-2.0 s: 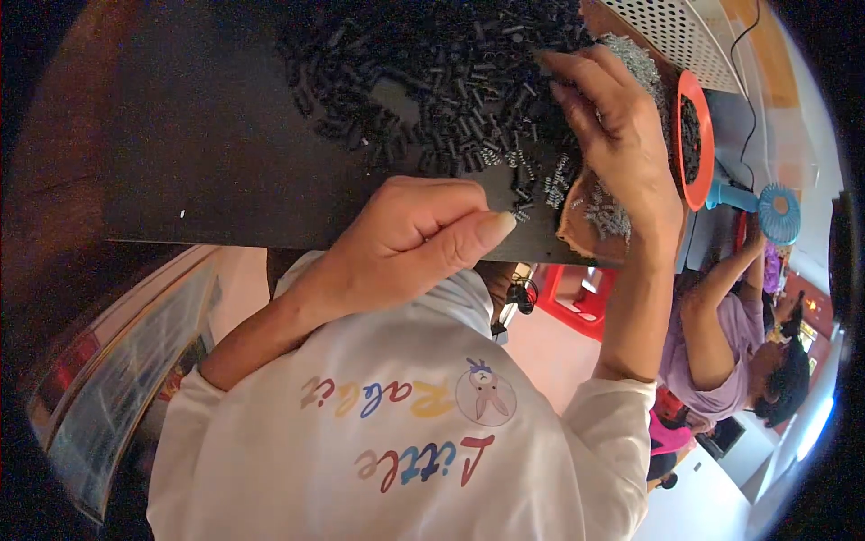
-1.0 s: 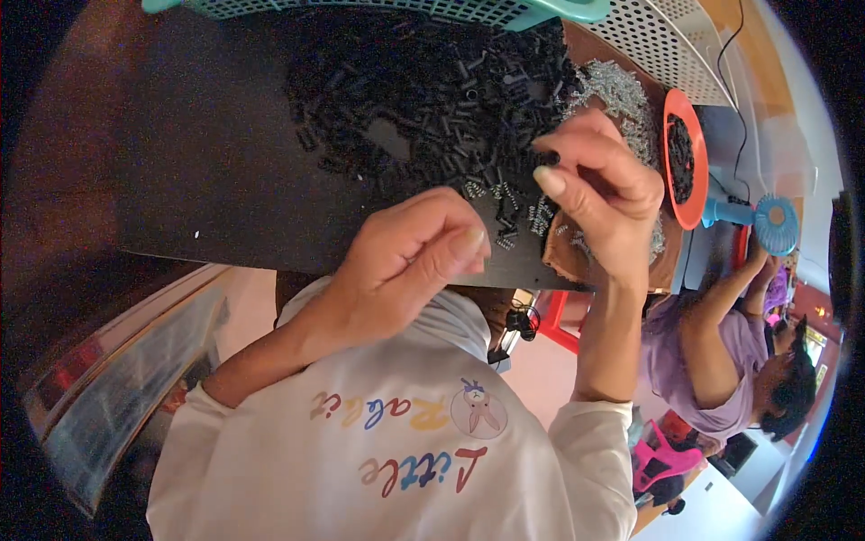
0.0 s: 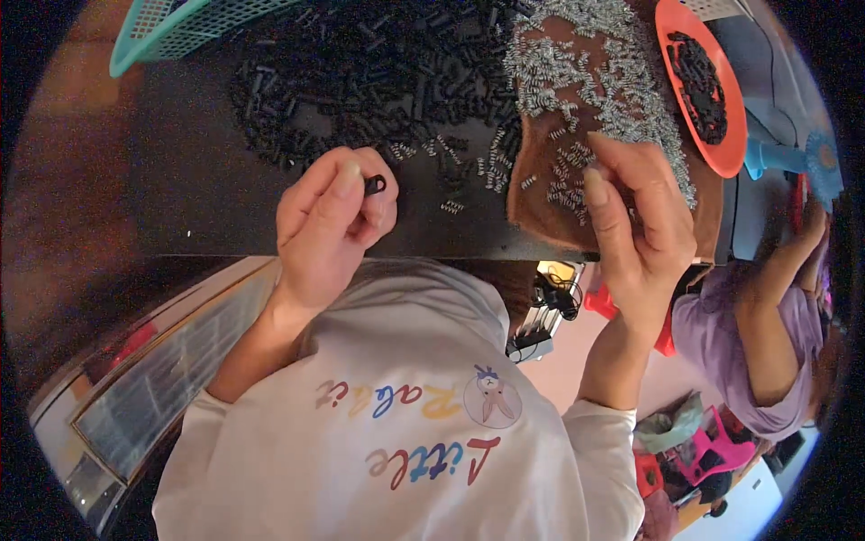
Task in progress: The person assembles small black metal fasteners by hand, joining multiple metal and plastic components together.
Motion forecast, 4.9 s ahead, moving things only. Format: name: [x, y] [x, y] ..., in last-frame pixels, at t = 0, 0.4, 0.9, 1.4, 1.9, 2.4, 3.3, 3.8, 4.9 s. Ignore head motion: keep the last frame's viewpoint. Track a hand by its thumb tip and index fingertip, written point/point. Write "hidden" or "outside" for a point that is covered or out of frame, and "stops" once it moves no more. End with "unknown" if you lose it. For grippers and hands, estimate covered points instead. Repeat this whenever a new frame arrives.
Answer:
black plastic cord-lock barrel: [374, 184] [394, 157] [411, 168] [414, 156] [396, 147] [400, 142] [398, 131] [412, 142] [334, 66]
small silver coil spring: hidden hidden hidden hidden [451, 95] [460, 107] [394, 120] hidden [341, 64]
left hand: [345, 169]/[374, 196] [367, 140]/[391, 167] [385, 143]/[405, 174] [381, 141]/[409, 169] [360, 128]/[401, 154] [359, 128]/[398, 147] [365, 103]/[397, 154] [385, 116]/[391, 174] [291, 38]/[338, 86]
right hand: [590, 181]/[602, 145] [565, 152]/[562, 122] [512, 102]/[501, 81] [499, 117]/[497, 101] [491, 109]/[488, 91] [492, 120]/[488, 100] [401, 129]/[420, 122] [404, 161]/[424, 115] [519, 109]/[515, 96]

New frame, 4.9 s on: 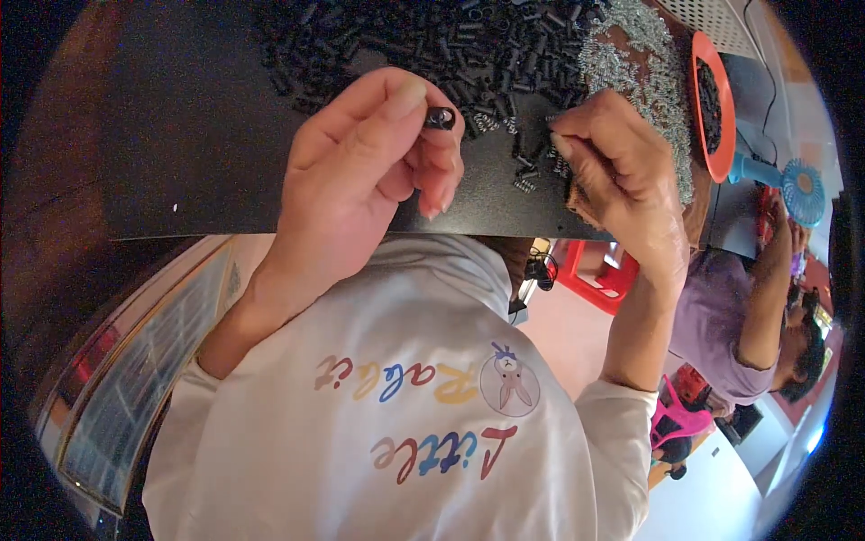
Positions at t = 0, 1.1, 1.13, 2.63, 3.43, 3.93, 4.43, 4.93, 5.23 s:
black plastic cord-lock barrel: [438, 119] [496, 133] [497, 132] [529, 130] [547, 125] [540, 126] [539, 134] [541, 138] [540, 144]
small silver coil spring: [445, 118] [500, 133] [501, 132] hidden hidden hidden hidden hidden hidden
black plastic cord-lock plunger: hidden [551, 123] [552, 121] [548, 134] [569, 139] [557, 139] [559, 153] [555, 155] [551, 156]
left hand: [392, 82]/[437, 135] [458, 95]/[484, 140] [459, 94]/[485, 139] [504, 97]/[525, 134] [528, 92]/[540, 138] [521, 96]/[529, 141] [518, 100]/[523, 149] [524, 109]/[525, 154] [530, 118]/[496, 158]
right hand: [573, 145]/[571, 133] [559, 137]/[575, 122] [559, 138]/[577, 122] [566, 158]/[573, 136] [575, 156]/[588, 139] [561, 155]/[578, 144] [559, 169]/[580, 153] [560, 176]/[576, 157] [560, 173]/[571, 157]

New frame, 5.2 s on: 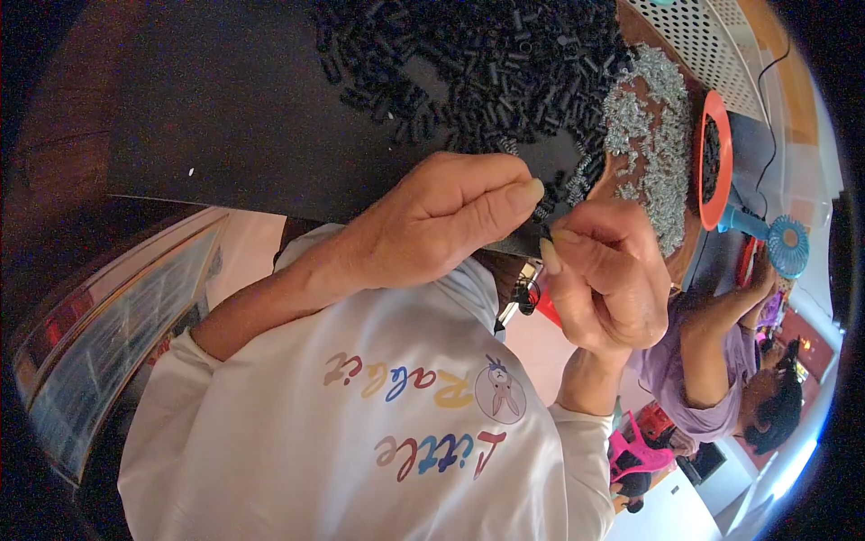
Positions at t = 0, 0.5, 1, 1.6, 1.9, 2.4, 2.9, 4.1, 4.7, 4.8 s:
black plastic cord-lock barrel: [538, 220] [535, 226] [533, 232] [567, 241] [588, 254] hidden hidden hidden hidden hidden
black plastic cord-lock plunger: [546, 234] [537, 237] [530, 249] [560, 262] [577, 268] hidden hidden hidden hidden hidden
left hand: [532, 199]/[496, 225] [534, 202]/[521, 219] [546, 197]/[517, 238] [514, 168]/[476, 239] [492, 205]/[458, 274] [459, 269]/[440, 308] [498, 302]/[460, 303] [492, 317]/[449, 310] [504, 310]/[452, 306] [506, 307]/[455, 303]
right hand: [551, 247]/[564, 241] [543, 246]/[559, 241] [513, 256]/[539, 194] [540, 249]/[574, 238] [557, 270]/[599, 255] [731, 199]/[738, 186] [576, 170]/[571, 142] [575, 160]/[575, 133] [583, 126]/[582, 105] [576, 123]/[575, 103]

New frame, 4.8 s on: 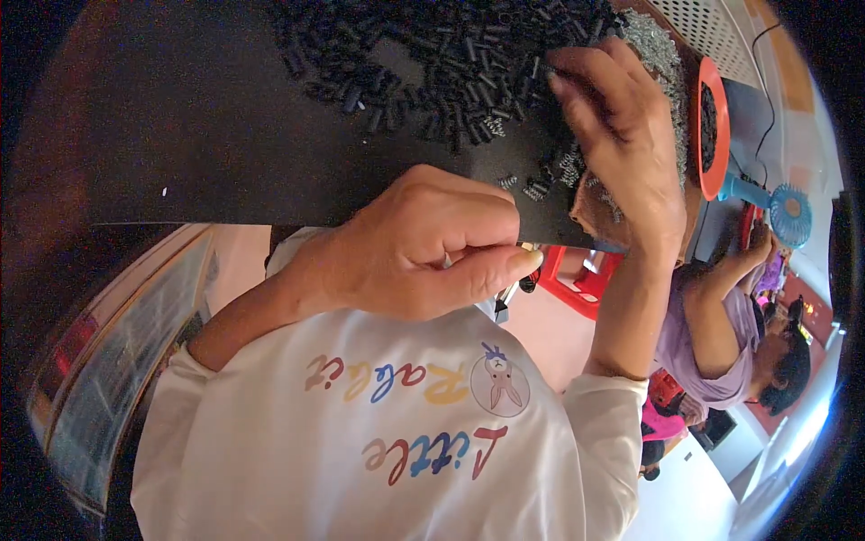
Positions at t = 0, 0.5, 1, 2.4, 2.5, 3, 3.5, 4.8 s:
black plastic cord-lock barrel: hidden hidden hidden [579, 139] [589, 151] [528, 172] [506, 203] [460, 193]
left hand: [514, 262]/[463, 261] [523, 257]/[469, 261] [517, 259]/[466, 260] [514, 203]/[496, 217] [517, 193]/[502, 213] [514, 156]/[506, 193] [479, 191]/[499, 209] [429, 177]/[464, 187]
right hand: [570, 86]/[569, 68] [582, 89]/[580, 66] [583, 84]/[580, 65] [580, 157]/[580, 128] [590, 171]/[589, 138] [552, 189]/[560, 166] [567, 191]/[569, 187] [554, 92]/[560, 81]

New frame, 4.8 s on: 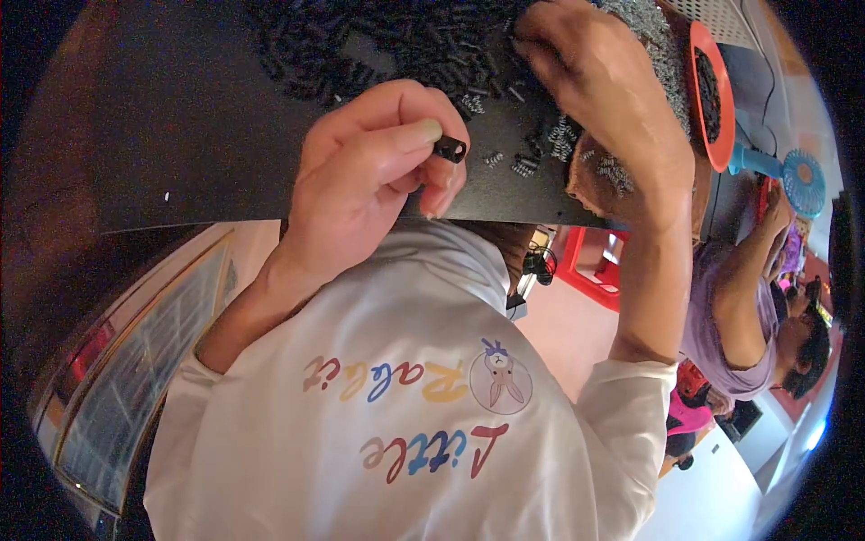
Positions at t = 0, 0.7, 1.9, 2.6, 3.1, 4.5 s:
black plastic cord-lock barrel: [450, 149] [455, 114] [434, 95] [482, 158] [453, 163] [477, 125]
small silver coil spring: hidden [491, 97] [437, 86] [451, 133] [458, 163] [483, 125]
left hand: [415, 133]/[454, 144] [418, 93]/[467, 116] [383, 79]/[444, 90] [450, 133]/[476, 160] [416, 139]/[452, 162] [439, 100]/[474, 123]
right hand: [546, 55]/[551, 43] [516, 115]/[523, 111] [456, 92]/[462, 78] [491, 171]/[504, 147] [565, 107]/[560, 87] [553, 115]/[565, 97]

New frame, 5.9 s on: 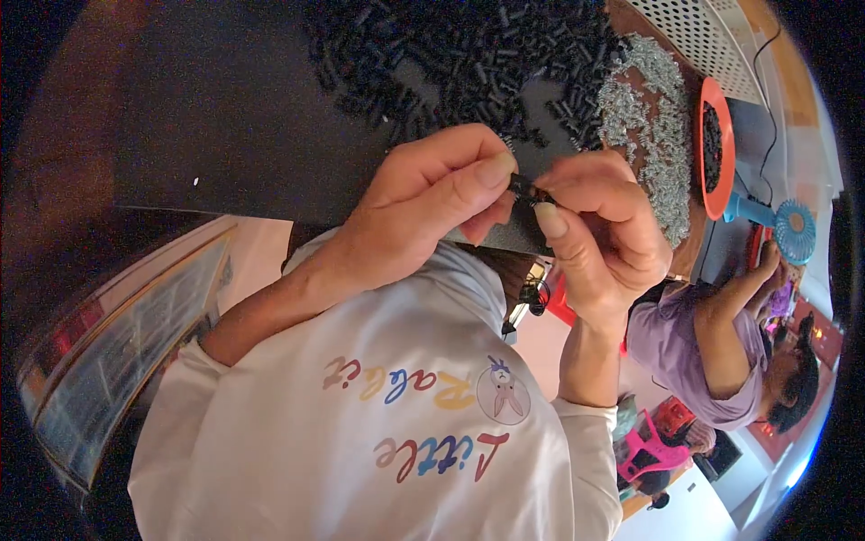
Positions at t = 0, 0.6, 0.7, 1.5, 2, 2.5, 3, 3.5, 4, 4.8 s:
black plastic cord-lock barrel: [520, 184] [528, 191] [529, 193] [542, 197] [551, 199] [550, 195] [547, 199] [549, 200] [546, 211] [555, 221]
black plastic cord-lock plunger: [542, 197] [550, 203] [549, 203] [556, 207] [561, 209] [562, 209] [557, 211] [557, 209] [556, 225] [562, 235]
left hand: [495, 169]/[512, 184] [515, 172]/[522, 199] [515, 172]/[521, 200] [535, 171]/[531, 199] [548, 172]/[541, 199] [539, 163]/[535, 203] [539, 176]/[537, 204] [542, 175]/[532, 202] [540, 183]/[526, 217] [558, 194]/[541, 223]
right hand: [536, 211]/[559, 195] [548, 216]/[572, 205] [549, 217]/[572, 208] [560, 215]/[580, 212] [559, 213]/[585, 208] [556, 219]/[582, 216] [553, 222]/[576, 222] [551, 223]/[573, 215] [550, 237]/[574, 227] [548, 244]/[570, 165]

